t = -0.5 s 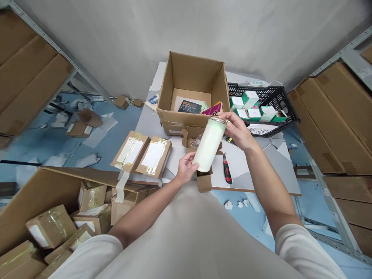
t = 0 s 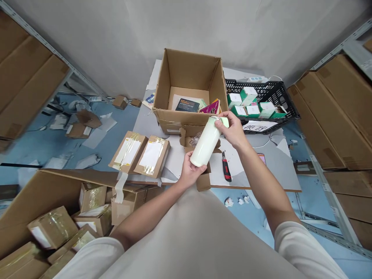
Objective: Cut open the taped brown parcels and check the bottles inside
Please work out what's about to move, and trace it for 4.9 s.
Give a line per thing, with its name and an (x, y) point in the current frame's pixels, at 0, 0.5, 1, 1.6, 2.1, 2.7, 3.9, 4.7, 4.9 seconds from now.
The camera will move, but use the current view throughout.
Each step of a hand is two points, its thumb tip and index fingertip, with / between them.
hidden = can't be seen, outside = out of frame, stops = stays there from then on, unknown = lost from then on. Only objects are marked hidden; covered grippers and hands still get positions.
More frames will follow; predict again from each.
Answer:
pale green bottle: (206, 142) (210, 144) (209, 143) (208, 148) (209, 163) (198, 168) hidden hidden hidden
green and white bottle box: (203, 174) (203, 174) (203, 174) (203, 174) (200, 173) (197, 171) (200, 167) (200, 166) (203, 165)
left hand: (205, 167)/(196, 153) (194, 163)/(202, 156) (194, 165)/(197, 157) (196, 172)/(199, 161) (201, 177)/(197, 161) (200, 177)/(192, 159) (198, 176)/(195, 162) (191, 157)/(196, 150) (194, 151)/(196, 150)
right hand: (216, 122)/(219, 119) (219, 121)/(220, 120) (227, 125)/(218, 117) (219, 134)/(220, 125) (216, 166)/(221, 154) (199, 174)/(201, 167) (203, 165)/(199, 160) (203, 174)/(199, 166) (206, 171)/(203, 163)

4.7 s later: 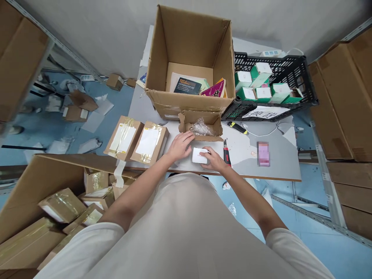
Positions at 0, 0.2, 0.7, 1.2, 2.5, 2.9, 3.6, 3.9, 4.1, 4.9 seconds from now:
green and white bottle box: (200, 156) (203, 154) (325, 70) (276, 83) (288, 87) stops
opened brown parcel with plastic padding: (201, 126) (201, 126) (202, 124) (204, 121) (200, 129) (196, 142) (213, 143) (236, 155) (266, 189) (261, 223)
left hand: (190, 146)/(196, 139) (193, 139)/(196, 138) (191, 140)/(195, 139) (190, 141)/(196, 138) (186, 147)/(183, 137) (184, 154)/(179, 144) (199, 159)/(192, 146) (213, 163)/(213, 151) (236, 195)/(244, 178) (243, 211)/(250, 196)
right hand: (202, 164)/(199, 155) (205, 162)/(203, 154) (328, 71)/(364, 61) (271, 76)/(278, 76) unknown

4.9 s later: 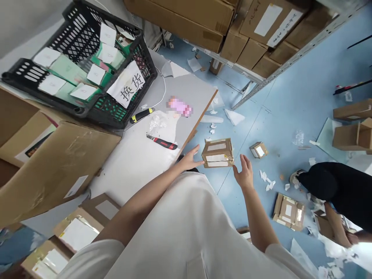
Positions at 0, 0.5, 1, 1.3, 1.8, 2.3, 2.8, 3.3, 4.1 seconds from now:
opened brown parcel with plastic padding: (218, 153) (189, 155) (189, 155) hidden hidden hidden hidden hidden hidden
taped brown parcel with white labels: (87, 226) (87, 226) (87, 226) (87, 226) (87, 226) (91, 231) (121, 178) (133, 172) (130, 174)
clear plastic wrapper: (158, 122) (158, 122) (186, 138) (219, 147) hidden hidden hidden hidden hidden
left hand: (203, 163)/(199, 146) (159, 154)/(155, 150) (185, 144)/(181, 134) (200, 158)/(200, 146) (112, 214)/(103, 218) (95, 258)/(97, 249) (103, 203)/(104, 196) (126, 193)/(112, 192) (133, 186)/(124, 182)
right hand: (235, 165)/(240, 153) (168, 130)/(163, 119) (193, 138)/(195, 132) (220, 149)/(223, 143) (133, 170)/(127, 168) (86, 210)/(82, 208) (135, 169)/(142, 164) (152, 167)/(153, 158) (178, 119)/(181, 110)

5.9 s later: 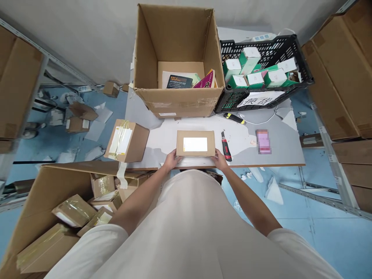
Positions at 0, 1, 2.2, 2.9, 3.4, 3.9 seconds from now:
left hand: (184, 157)/(181, 149) (176, 150)/(177, 145) (176, 143)/(178, 147) (178, 156)/(178, 152) (177, 144)/(174, 152) (175, 147)/(174, 146)
right hand: (211, 158)/(212, 148) (215, 149)/(212, 145) (212, 145)/(210, 148) (209, 154)/(209, 151) (208, 143)/(211, 150) (220, 145)/(222, 144)

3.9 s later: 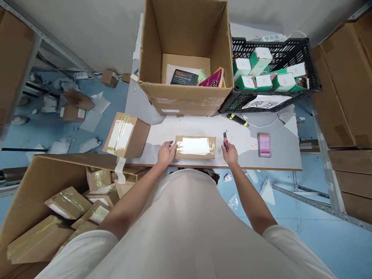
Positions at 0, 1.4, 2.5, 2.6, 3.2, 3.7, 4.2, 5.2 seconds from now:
taped brown parcel with white labels: (195, 147) (194, 145) (196, 147) (196, 146) (196, 146) (197, 147) (196, 146) (195, 139)
red and black utility knife: (226, 142) (192, 147) (227, 157) (225, 157) (225, 158) (225, 165) (222, 170) (214, 162)
left hand: (177, 145)/(175, 144) (190, 157)/(196, 154) (195, 160)/(194, 138) (196, 160)/(194, 136) (196, 157)/(194, 136) (196, 157)/(194, 136) (196, 157)/(195, 136) (185, 149)/(184, 138)
right hand: (222, 146)/(223, 145) (199, 149)/(186, 147) (227, 161)/(228, 150) (225, 161)/(226, 151) (226, 162)/(224, 152) (223, 166)/(222, 155) (222, 172)/(222, 161) unknown

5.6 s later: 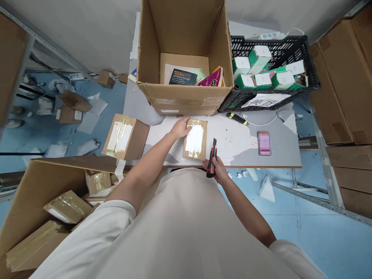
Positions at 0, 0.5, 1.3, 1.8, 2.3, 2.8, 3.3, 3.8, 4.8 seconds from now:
red and black utility knife: (212, 158) (216, 132) (221, 142) (225, 153) (228, 149) (223, 145) (222, 148) (227, 151) (218, 146)
left hand: (190, 127)/(190, 117) (180, 143)/(172, 141) (194, 147)/(190, 125) (195, 147)/(190, 125) (195, 149)/(190, 126) (195, 149)/(190, 126) (195, 148)/(190, 126) (195, 148)/(187, 125) (173, 150)/(174, 145)
right hand: (213, 156)/(212, 158) (217, 129)/(217, 129) (220, 143)/(220, 135) (224, 154)/(220, 144) (227, 151)/(227, 140) (221, 146)/(221, 136) (221, 150)/(220, 140) (226, 151)/(227, 143) (216, 148)/(217, 146)

